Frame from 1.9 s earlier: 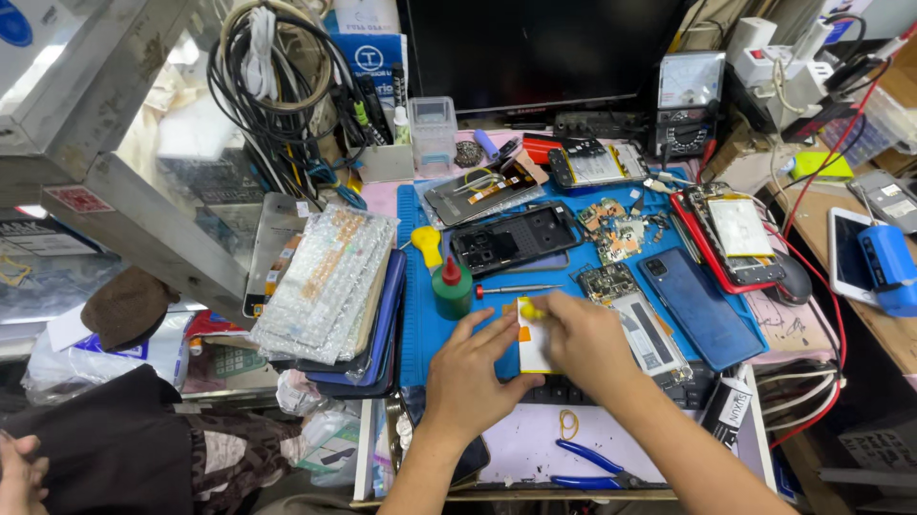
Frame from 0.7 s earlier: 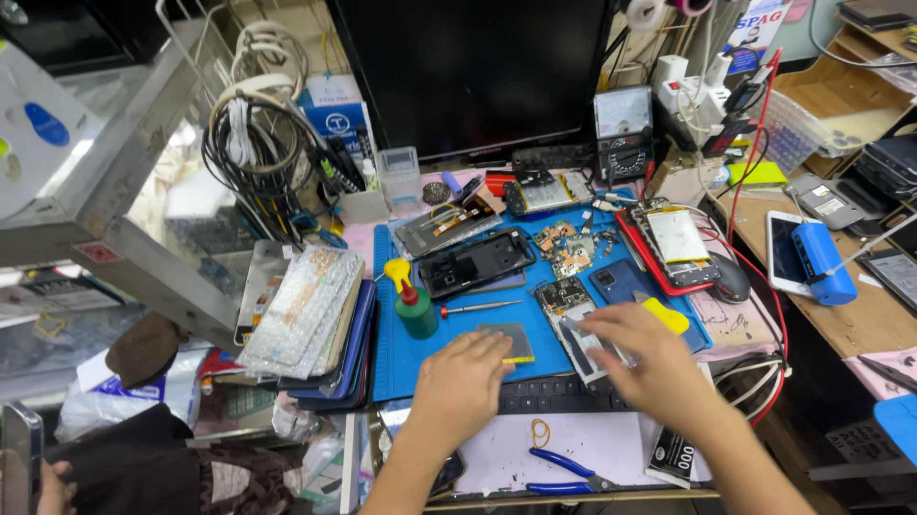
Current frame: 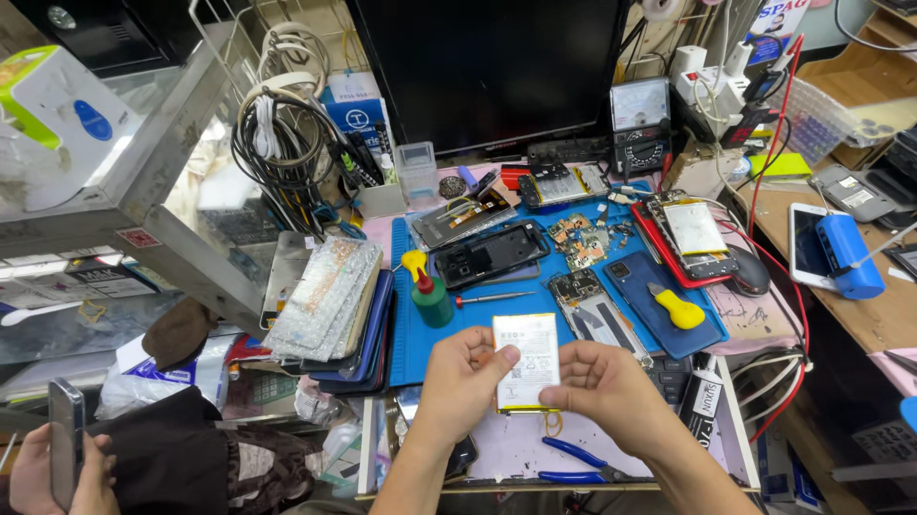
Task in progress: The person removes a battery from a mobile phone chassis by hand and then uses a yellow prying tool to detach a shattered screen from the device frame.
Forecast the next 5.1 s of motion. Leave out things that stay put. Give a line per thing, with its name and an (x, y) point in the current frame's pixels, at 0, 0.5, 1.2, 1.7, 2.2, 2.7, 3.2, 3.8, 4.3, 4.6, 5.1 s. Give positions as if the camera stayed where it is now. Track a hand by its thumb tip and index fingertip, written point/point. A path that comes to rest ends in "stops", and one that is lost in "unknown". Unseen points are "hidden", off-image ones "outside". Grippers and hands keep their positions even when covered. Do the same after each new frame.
white phone battery with yellow edges: (526, 363) (522, 374) (517, 332) stops
phone chassis with shattered screen: (596, 318) (596, 318) (596, 318) (596, 318) (596, 318) (596, 318) (596, 318) (586, 312) (630, 318) (617, 304) (621, 272)
left hand: (516, 350)/(518, 343) (505, 340)/(525, 344) (512, 324)/(487, 299) (491, 316)/(480, 319) (503, 334)/(485, 326) (503, 330)/(485, 324) (500, 322)/(491, 313) (570, 333)/(539, 304) (617, 336)/(612, 321) (600, 318)/(589, 299) (571, 334)/(569, 324)
right hand: (547, 396)/(541, 372) (542, 405)/(534, 387) (567, 373)/(571, 346) (584, 398)/(579, 379) (547, 386)/(518, 332) (609, 356)/(594, 326) (666, 361)/(651, 362) (609, 380)/(596, 367) (647, 344)/(634, 322) (628, 336)/(624, 305) (634, 299)/(630, 268)

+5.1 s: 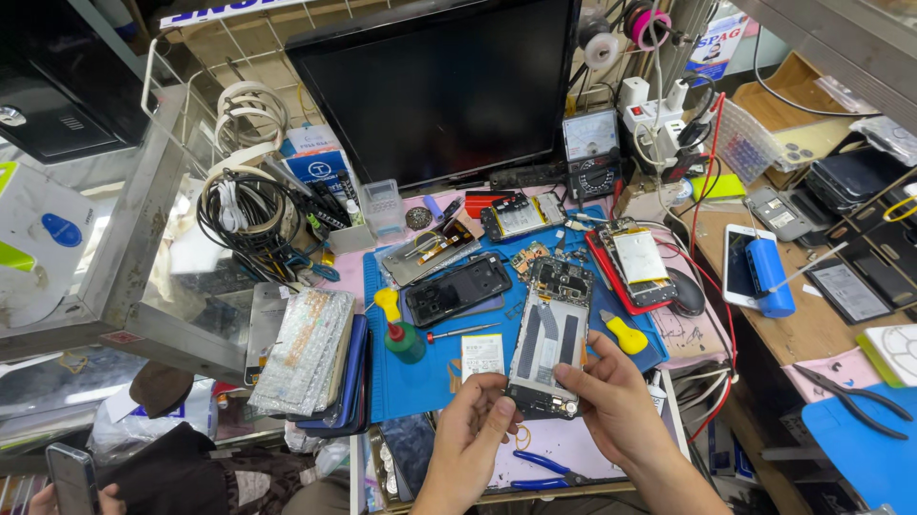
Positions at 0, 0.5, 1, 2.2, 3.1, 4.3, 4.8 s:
phone chassis with shattered screen: (552, 340) (555, 350) (552, 369) (559, 378) (558, 372) (540, 359) (546, 352)
left hand: (509, 402)/(510, 388) (518, 425)/(513, 410) (511, 392)/(484, 375) (541, 402)/(533, 393) (532, 394)/(516, 398) (532, 408)/(521, 407) (532, 382)/(512, 392)
right hand: (560, 368)/(559, 334) (565, 386)/(566, 338) (549, 385)/(549, 343) (553, 399)/(554, 355) (555, 380)/(553, 341) (536, 380)/(543, 341) (540, 364)/(541, 329)

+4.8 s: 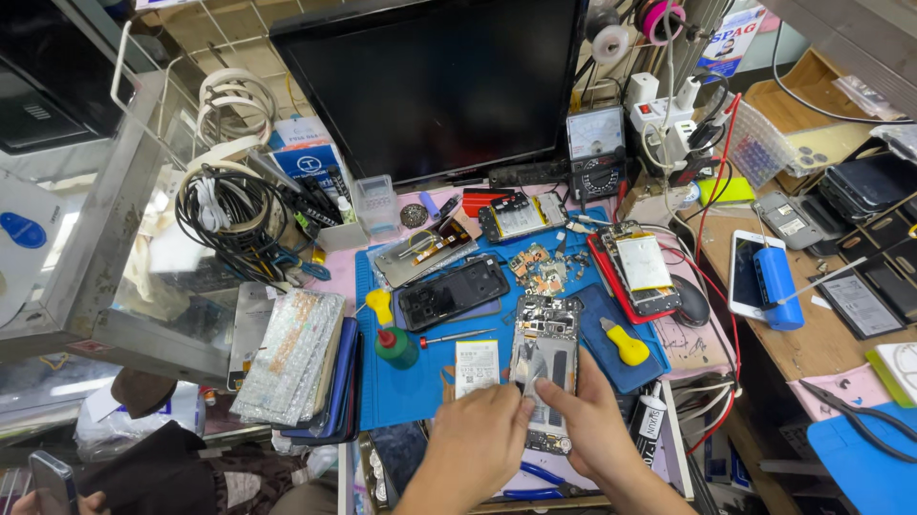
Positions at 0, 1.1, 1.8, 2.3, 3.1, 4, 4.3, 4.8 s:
phone chassis with shattered screen: (546, 372) (565, 359) (556, 370) (539, 362) (539, 368) (532, 386) (531, 390) (526, 399)
left hand: (530, 406)/(508, 416) (547, 420)/(531, 430) (534, 404)/(516, 391) (523, 408)/(512, 410) (541, 439)/(525, 438) (512, 359)/(500, 347) (510, 358)/(500, 353) (506, 369)/(494, 363)
right hand: (539, 385)/(541, 346) (574, 367)/(535, 359) (578, 369)/(530, 358) (542, 360)/(512, 362) (563, 352)/(511, 363) (550, 402)/(524, 365) (546, 426)/(527, 366) (543, 426)/(518, 377)

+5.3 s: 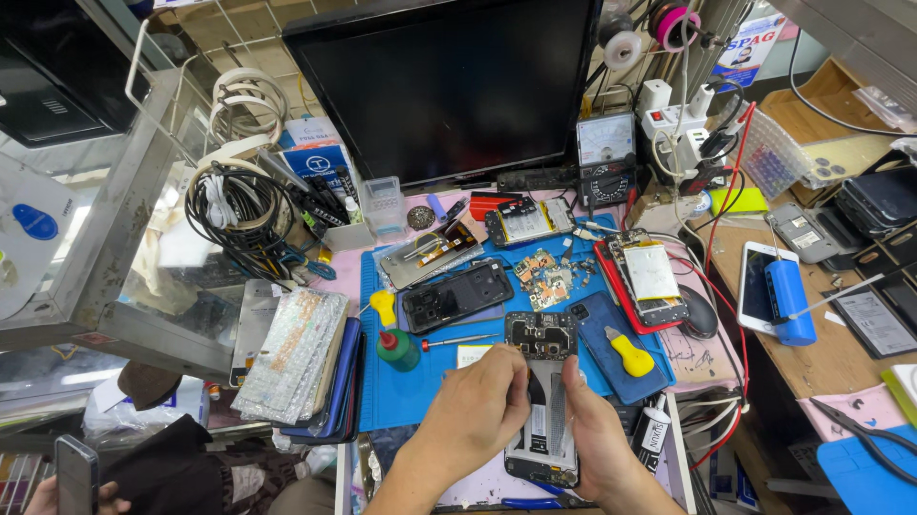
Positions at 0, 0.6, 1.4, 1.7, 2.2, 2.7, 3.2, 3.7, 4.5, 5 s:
phone chassis with shattered screen: (542, 398) (566, 357) (562, 363) (561, 365) (558, 365) (540, 404) (491, 391) (519, 393) stops
left hand: (523, 393)/(517, 379) (506, 421)/(513, 399) (548, 443)/(547, 433) (550, 450)/(551, 436) (557, 430)/(551, 420) (481, 397)/(480, 322) (480, 388)/(466, 308) (545, 407)/(483, 341) (559, 412)/(499, 346) (477, 382)/(445, 327)
right hand: (574, 362)/(517, 374) (617, 312)/(542, 321) (594, 323)/(541, 330) (588, 326)/(540, 337) (590, 323)/(532, 330) (575, 343)/(505, 365) (567, 378)/(547, 355) (560, 444)/(525, 377) (573, 440)/(525, 387) (578, 381)/(500, 380)

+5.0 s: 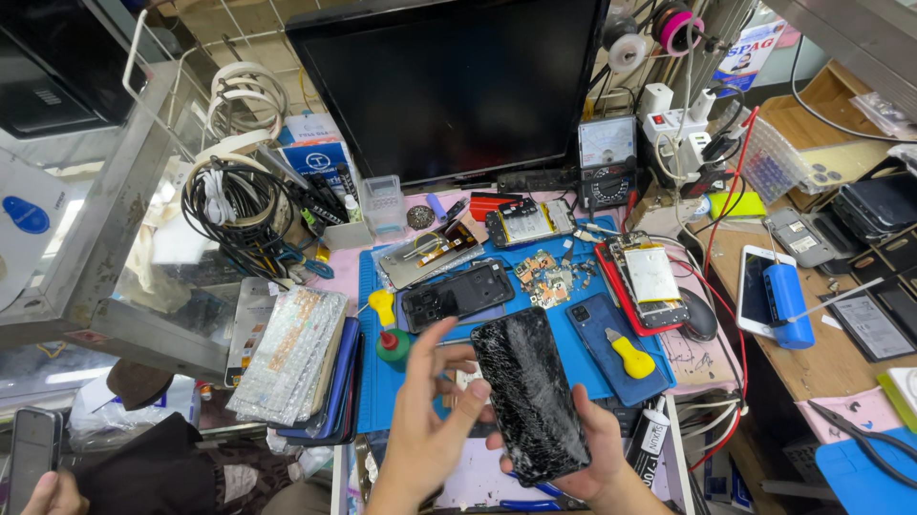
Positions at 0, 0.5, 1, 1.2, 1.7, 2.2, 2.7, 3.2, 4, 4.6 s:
phone chassis with shattered screen: (529, 396) (460, 376) (449, 391) (452, 399) (460, 438) (352, 391) (404, 344) (454, 310) (473, 307) (459, 315)
yellow prying tool with metal blade: (632, 356) (632, 356) (632, 356) (632, 356) (632, 356) (632, 353) (626, 345) (561, 410) (551, 412) (546, 400)
left hand: (482, 385)/(449, 329) (405, 362)/(414, 346) (388, 384)/(393, 359) (388, 406)/(387, 370) outside/(482, 415) (357, 457)/(366, 341) (365, 376)/(436, 313) (401, 323)/(476, 283) (431, 332)/(476, 265) (414, 329)/(470, 282)
right hand: (582, 385)/(502, 383) (565, 385)/(524, 385) (530, 450)/(518, 425) (543, 450)/(526, 424) (552, 447)/(533, 437) (645, 384)/(653, 360) (628, 361)/(629, 335) (562, 427)/(556, 397) (535, 426)/(511, 397) (530, 404)/(521, 381)

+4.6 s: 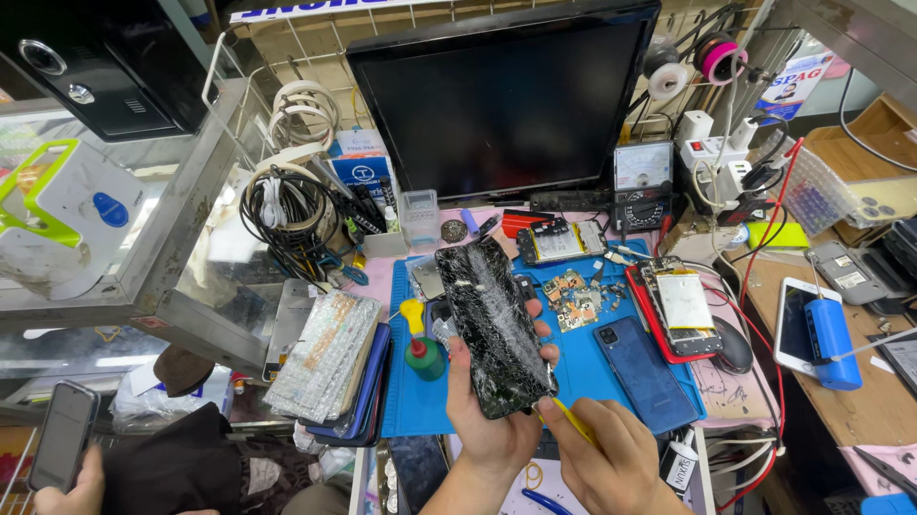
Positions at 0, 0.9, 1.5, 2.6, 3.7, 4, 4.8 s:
phone chassis with shattered screen: (493, 328) (481, 328) (484, 330) (488, 325) (507, 319) (533, 319) (534, 321)
yellow prying tool with metal blade: (573, 421) (557, 423) (542, 432) (536, 424) (578, 389) (619, 377) (598, 400)
left hand: (448, 338)/(505, 296) (441, 342)/(499, 297) (444, 347)/(491, 295) (454, 344)/(499, 302) (481, 328)/(525, 298) (504, 326)/(540, 302) (508, 324)/(546, 301)
right hand: (557, 423)/(550, 398) (545, 429)/(530, 431) (536, 433)/(517, 440) (541, 415)/(524, 432) (574, 385)/(553, 393) (609, 376)/(590, 384) (584, 399)/(563, 409)

